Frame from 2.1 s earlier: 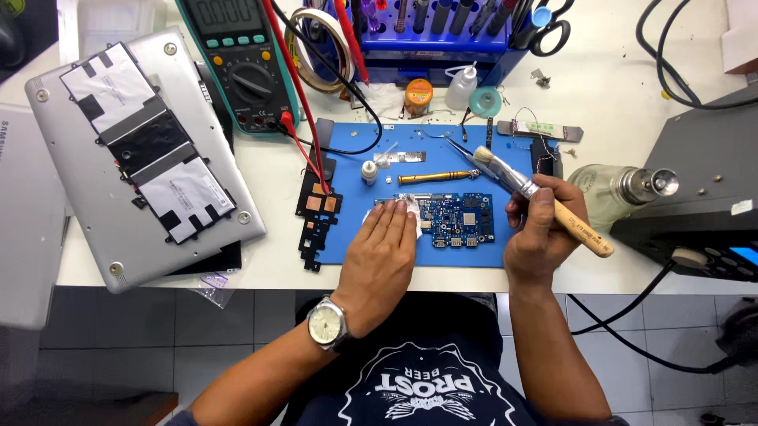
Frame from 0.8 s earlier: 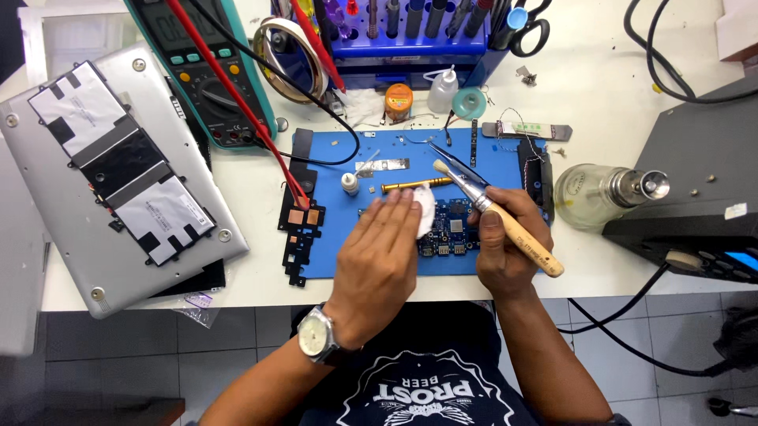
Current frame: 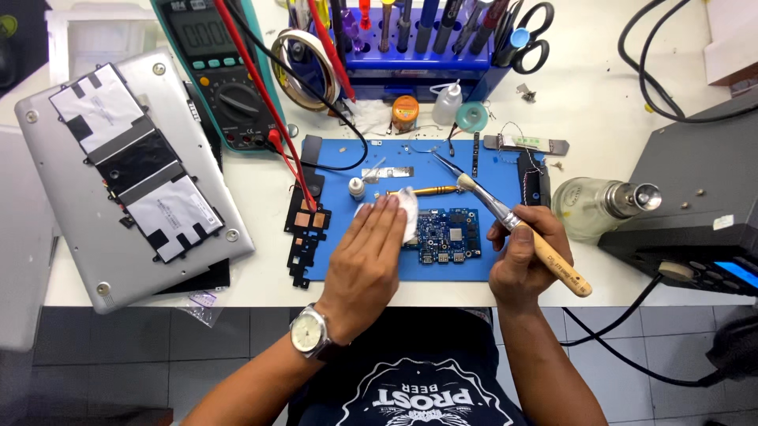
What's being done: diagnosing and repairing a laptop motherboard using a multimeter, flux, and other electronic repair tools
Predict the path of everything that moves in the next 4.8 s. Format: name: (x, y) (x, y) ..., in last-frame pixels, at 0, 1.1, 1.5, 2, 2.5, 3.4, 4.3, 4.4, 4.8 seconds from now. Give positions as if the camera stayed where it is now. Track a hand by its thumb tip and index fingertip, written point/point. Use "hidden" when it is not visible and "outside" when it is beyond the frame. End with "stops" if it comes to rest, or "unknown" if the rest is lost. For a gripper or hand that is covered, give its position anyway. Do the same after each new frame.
white tissue wipe: (406, 212) (394, 227) (372, 227) (373, 215) hidden hidden (464, 230) (481, 225) (517, 238)
wooden-handled brush: (525, 234) (511, 234) (494, 218) (427, 196) (427, 188) (447, 187) (498, 197) (526, 202) (551, 222)
gold precision screwdriver: (431, 191) (431, 191) (431, 191) (431, 191) (412, 179) stops
left hand: (389, 244)/(405, 213) (398, 259)/(413, 233) (362, 240)/(378, 213) (381, 220)/(371, 210) (372, 207)/(372, 191) (366, 205)/(364, 199) (446, 216)/(450, 213) (465, 231)/(473, 215) (502, 267)/(509, 240)
right hand: (525, 226)/(516, 213) (511, 226)/(504, 211) (493, 215)/(486, 193) (409, 206)/(398, 195) (410, 205)/(400, 191) (421, 201)/(412, 187) (444, 242)/(451, 211) (465, 235)/(473, 216) (509, 246)/(514, 223)

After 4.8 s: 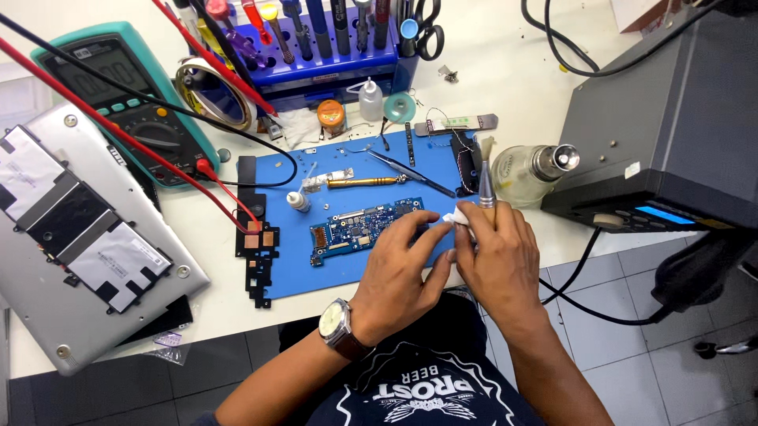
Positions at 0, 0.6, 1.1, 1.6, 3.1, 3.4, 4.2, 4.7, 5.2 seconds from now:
red multimeter probe: hidden hidden hidden (296, 138) (306, 152) (306, 156) (336, 189) (330, 192) (327, 206)
black multimeter probe: hidden hidden hidden (319, 134) (316, 135) (315, 136) (336, 149) (338, 176) (336, 182)
left hand: (449, 251)/(451, 224) (386, 267)/(381, 246) (289, 269)/(290, 263) (317, 239)/(303, 203) (246, 190)/(151, 154) (247, 151)/(255, 129) (177, 122)/(111, 38) (237, 108)/(85, 55) (214, 194)/(129, 165)
right hand: (460, 227)/(459, 204) (434, 214)/(447, 194) (309, 207)/(305, 183) (284, 127)/(281, 121) (287, 142)/(306, 173) (286, 140)/(303, 172) (323, 163)/(340, 203) (317, 195)/(334, 211) (315, 200)/(331, 214)

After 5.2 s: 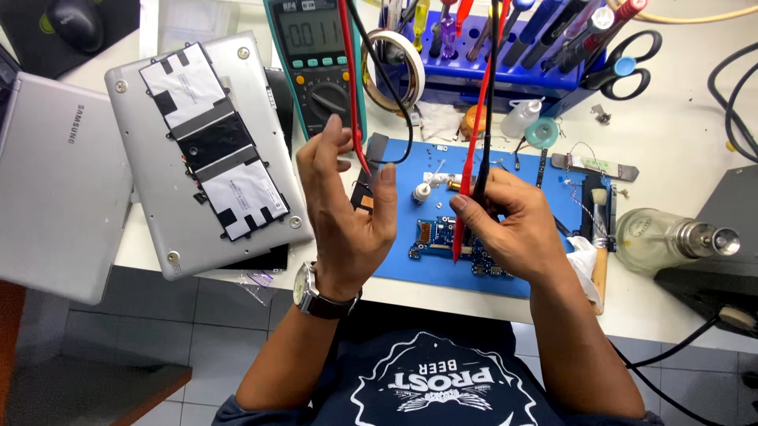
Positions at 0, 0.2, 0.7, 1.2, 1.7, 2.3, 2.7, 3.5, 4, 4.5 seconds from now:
red multimeter probe: (462, 209) (474, 199) (477, 125) (489, 102) outside (431, 60) (487, 113) (379, 238) (385, 257) (391, 257)
black multimeter probe: (480, 189) (493, 175) (497, 111) (510, 105) outside (458, 71) (510, 119) (402, 239) (473, 280) (492, 288)
left hand: (387, 168)/(334, 120) (406, 118)/(330, 48) (319, 69)/(362, 61) outside outside (191, 17)/(241, 27) (120, 164)/(129, 145) (397, 285)/(381, 237) (408, 244)/(406, 218) (405, 245)/(408, 222)
right hand: (454, 200)/(461, 218) (471, 185)/(466, 206) (476, 116)/(456, 138) (487, 107)/(468, 105) (420, 22)/(395, 37) (430, 92)/(418, 88) (480, 130)/(471, 110) (376, 246)/(364, 238) (465, 266)/(462, 248) (464, 278)/(477, 248)

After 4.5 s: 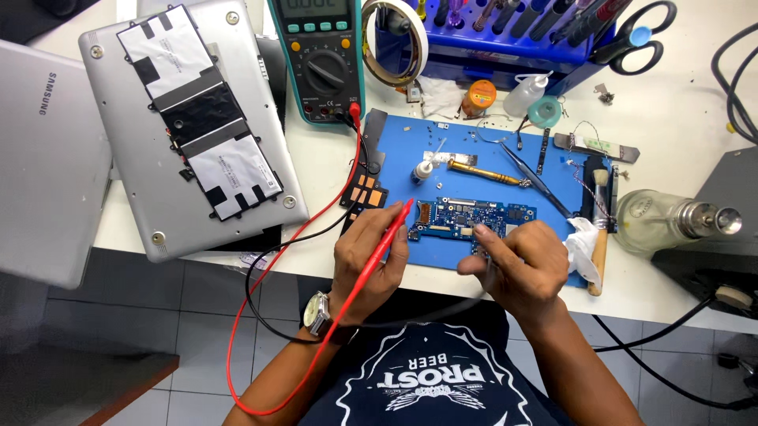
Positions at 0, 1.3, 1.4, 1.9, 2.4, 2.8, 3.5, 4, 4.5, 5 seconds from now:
red multimeter probe: (388, 238) (417, 232) (418, 230) (419, 228) (419, 229) (419, 229) (419, 231) (420, 229) stops
black multimeter probe: (490, 270) (490, 183) (488, 182) (484, 183) (484, 182) (481, 180) (481, 181) (481, 181) (485, 186) (481, 187)
left hand: (403, 226)/(405, 203) (434, 213)/(440, 201) (436, 214)/(441, 201) (436, 212)/(439, 198) (436, 213)/(438, 199) (435, 210)/(438, 198) stops
right hand: (462, 259)/(476, 229) (476, 178)/(472, 180) (475, 178)/(470, 179) (470, 179)/(465, 180) (469, 176)/(467, 179) (470, 175)/(465, 179) (468, 175)/(465, 179) (467, 175)/(464, 180) (477, 178)/(474, 183) (469, 182)/(465, 185)

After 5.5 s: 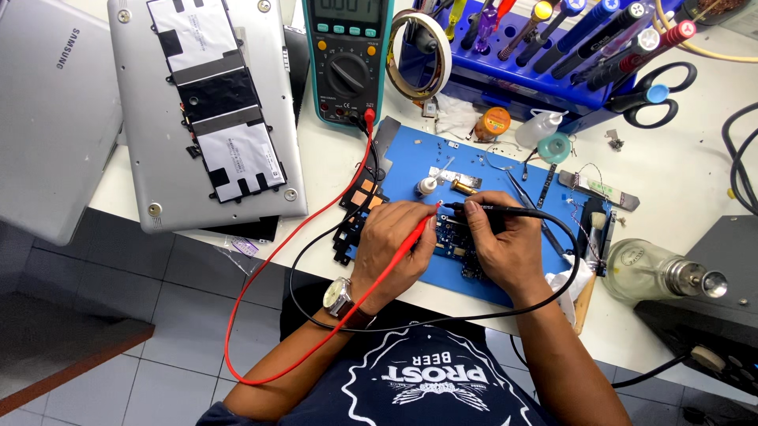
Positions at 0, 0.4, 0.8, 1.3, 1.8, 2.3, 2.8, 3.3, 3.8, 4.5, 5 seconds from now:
red multimeter probe: (416, 234) (416, 235) (415, 235) (405, 254) (312, 227) (281, 203) (280, 192) (287, 185) (285, 196) (273, 208) (336, 281)
black multimeter probe: (480, 208) (481, 207) (482, 207) (492, 217) (353, 212) (323, 199) (319, 179) (318, 174) (316, 183) (313, 187) (384, 242)
teal multimeter's rotary dial: (347, 72) (347, 72) (347, 72) (347, 72) (347, 72) (351, 74) (354, 79) (356, 80) (358, 84) (348, 77) (348, 77)
left hand: (434, 221)/(440, 208) (434, 221)/(438, 210) (434, 221)/(438, 208) (433, 231)/(435, 224) (330, 206)/(345, 197) (303, 184)/(313, 178) (304, 173)/(311, 170) (307, 168)/(313, 166) (307, 177)/(314, 175) (302, 187)/(307, 178) (379, 279)/(371, 232)
right hand: (469, 200)/(465, 203) (468, 199)/(464, 203) (468, 197)/(463, 203) (479, 212)/(476, 215) (357, 232)/(346, 195) (351, 85)/(365, 89) (346, 79)/(363, 101) (351, 83)/(360, 94) (351, 90)/(362, 90) (343, 121)/(343, 108) (395, 217)/(381, 207)

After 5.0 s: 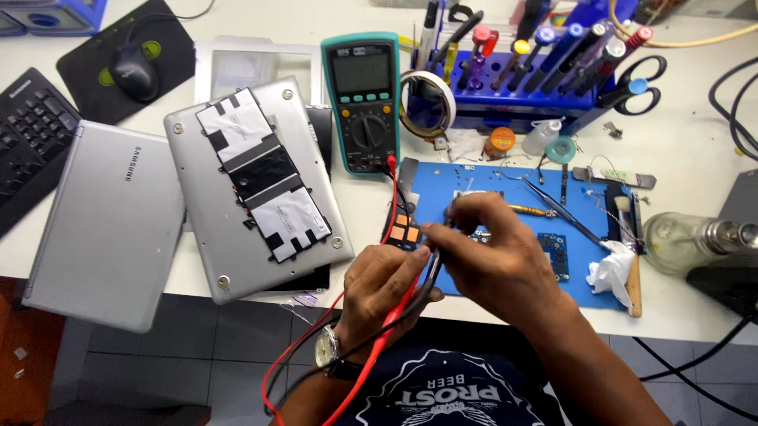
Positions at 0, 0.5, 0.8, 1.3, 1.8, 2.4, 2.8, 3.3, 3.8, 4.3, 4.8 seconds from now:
red multimeter probe: (403, 302) (427, 267) (428, 259) (452, 252) (458, 259) (443, 259) (447, 257) (481, 246) (490, 248) (468, 248) (463, 256)
black multimeter probe: (436, 258) (710, 219) (658, 204) (545, 204) (568, 210) (527, 218) (602, 198) (648, 189) (656, 202) (539, 232) (529, 219)
small glue bottle with white nozzle cap: (457, 207) (457, 207) (457, 207) (462, 209) (486, 222) (481, 226) (533, 204) (599, 190) stops
left hand: (439, 293)/(425, 251) (448, 245)/(429, 209) (445, 256)/(439, 222) (466, 250)/(460, 223) (466, 260)/(467, 238) (453, 258)/(460, 235) (457, 256)/(464, 233) (494, 249)/(497, 227) (501, 244)/(506, 220) (478, 242)/(473, 231) (478, 244)/(474, 240)
right hand: (440, 235)/(427, 228) (696, 194)/(702, 200) (647, 192)/(649, 178) (536, 210)/(536, 195) (544, 204)/(538, 197) (501, 232)/(500, 217) (565, 199)/(568, 186) (619, 186)/(623, 165) (613, 200)/(622, 180) (518, 228)/(509, 225) (505, 215)/(499, 214)

